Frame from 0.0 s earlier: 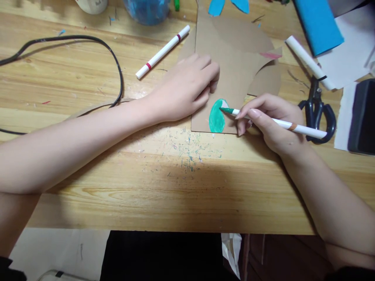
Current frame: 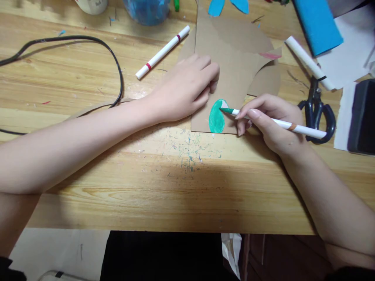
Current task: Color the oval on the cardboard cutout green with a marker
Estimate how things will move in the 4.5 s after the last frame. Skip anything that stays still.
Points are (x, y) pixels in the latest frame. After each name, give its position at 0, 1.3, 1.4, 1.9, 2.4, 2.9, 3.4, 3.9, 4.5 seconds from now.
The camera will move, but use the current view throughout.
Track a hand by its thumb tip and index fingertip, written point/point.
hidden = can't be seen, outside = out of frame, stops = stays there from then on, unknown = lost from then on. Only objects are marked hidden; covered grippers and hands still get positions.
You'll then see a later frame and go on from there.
left hand: (207, 89)/(212, 93) (207, 89)/(213, 92) (207, 89)/(211, 91) (206, 89)/(211, 90) (206, 89)/(212, 90) (203, 89)/(211, 86) (204, 89)/(211, 81) (206, 88)/(212, 83) (205, 90)/(214, 80)

